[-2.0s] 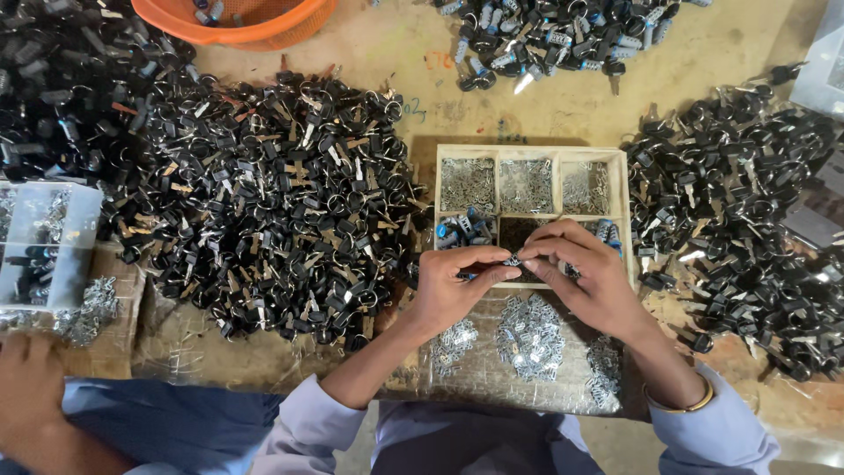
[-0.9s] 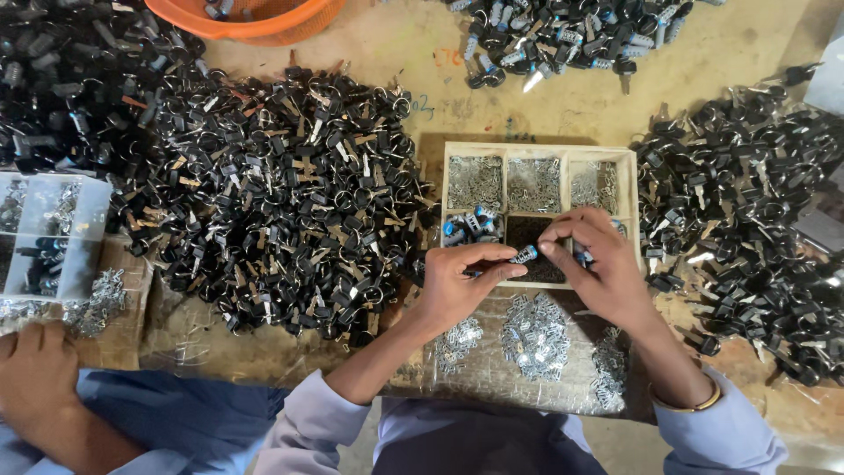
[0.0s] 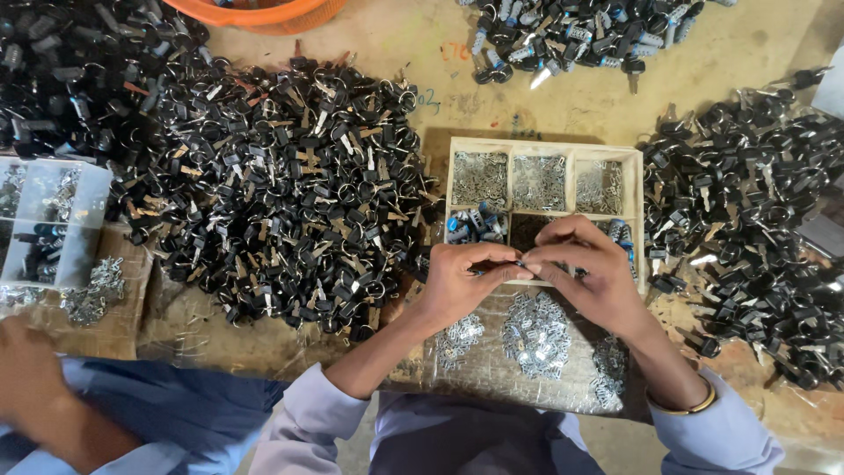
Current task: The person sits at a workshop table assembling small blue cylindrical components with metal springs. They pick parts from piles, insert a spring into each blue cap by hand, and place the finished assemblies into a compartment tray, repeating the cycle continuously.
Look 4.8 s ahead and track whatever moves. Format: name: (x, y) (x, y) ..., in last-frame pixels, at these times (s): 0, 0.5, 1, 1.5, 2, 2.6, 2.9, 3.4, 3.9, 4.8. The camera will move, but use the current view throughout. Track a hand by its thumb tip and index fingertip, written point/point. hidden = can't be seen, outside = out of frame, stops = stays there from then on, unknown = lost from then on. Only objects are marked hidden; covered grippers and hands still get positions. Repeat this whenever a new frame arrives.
blue-capped metal lock cylinder: (521, 261) (523, 258) (527, 254) (525, 254) (521, 256) (528, 250) (526, 250) (524, 253) (526, 253) (483, 307)
left hand: (520, 270)/(515, 255) (517, 267)/(517, 250) (515, 265)/(514, 251) (516, 265)/(513, 250) (517, 264)/(514, 251) (518, 262)/(516, 249) (516, 262)/(514, 248) (515, 264)/(513, 249) (513, 264)/(513, 249) (472, 316)/(464, 300)
right hand: (537, 270)/(530, 256) (535, 257)/(536, 247) (545, 254)/(542, 243) (538, 251)/(545, 242) (533, 256)/(536, 245) (545, 240)/(544, 228) (548, 241)/(553, 233) (545, 257)/(544, 242) (570, 258)/(543, 224) (526, 374)/(547, 370)

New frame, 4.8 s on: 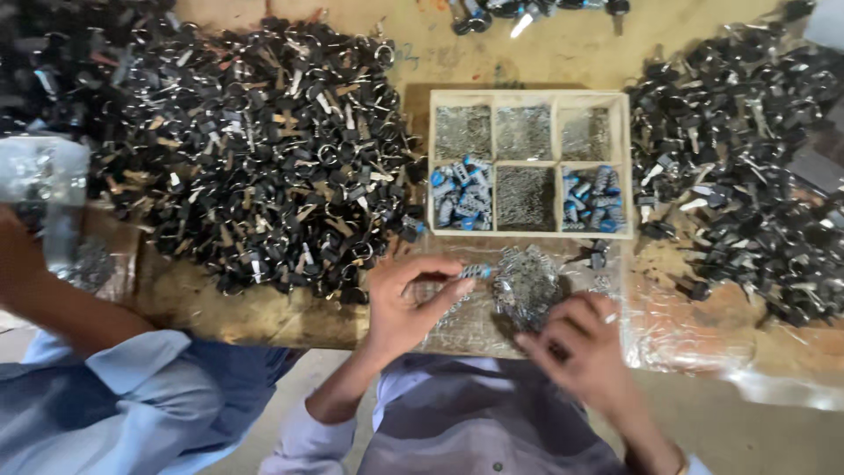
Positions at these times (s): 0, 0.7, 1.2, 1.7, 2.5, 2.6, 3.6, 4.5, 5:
blue-capped metal lock cylinder: (475, 272) (477, 352) (487, 345) (498, 352) (496, 357) (491, 357) (485, 346) stops
left hand: (464, 281)/(455, 266) (472, 364)/(467, 347) (485, 356)/(479, 341) (489, 364)/(486, 353) (488, 372)/(483, 357) (485, 370)/(478, 354) (483, 361)/(475, 344) stops
right hand: (521, 339)/(542, 334) (534, 348)/(533, 333) (514, 354)/(502, 334) (513, 369)/(517, 354) (569, 356)/(577, 337) (569, 363)/(580, 343) (504, 356)/(507, 344) (527, 366)/(533, 342) (538, 376)/(535, 352)

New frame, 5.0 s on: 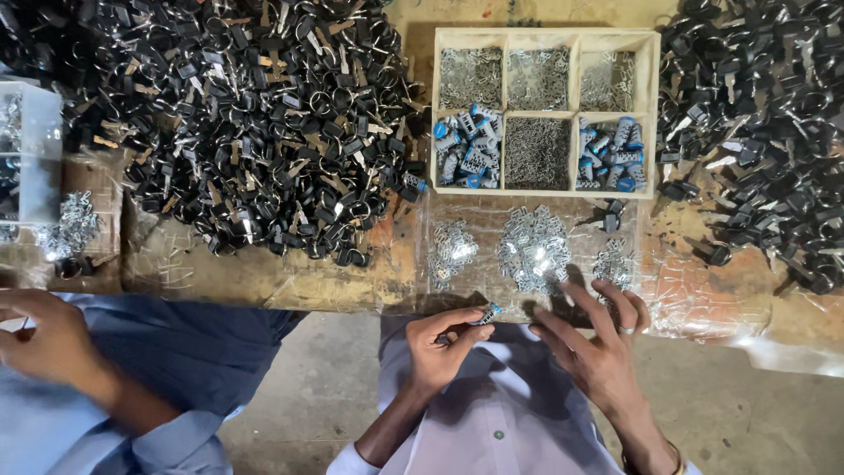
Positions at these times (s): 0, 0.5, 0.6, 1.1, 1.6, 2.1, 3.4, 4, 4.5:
blue-capped metal lock cylinder: (489, 314) (491, 313) (492, 313) (496, 315) (499, 314) (499, 313) (499, 306) (451, 304) (463, 307)
left hand: (484, 329)/(478, 314) (486, 327)/(480, 313) (488, 327)/(481, 313) (485, 327)/(487, 318) (487, 324)/(491, 318) (488, 326)/(489, 316) (481, 319)/(484, 301) (446, 318)/(440, 304) (460, 323)/(451, 307)
right hand: (542, 341)/(540, 317) (524, 334)/(529, 323) (511, 331)/(514, 317) (505, 330)/(510, 317) (505, 334)/(511, 319) (510, 333)/(515, 320) (509, 323)/(514, 299) (478, 304)/(474, 274) (500, 330)/(505, 299)

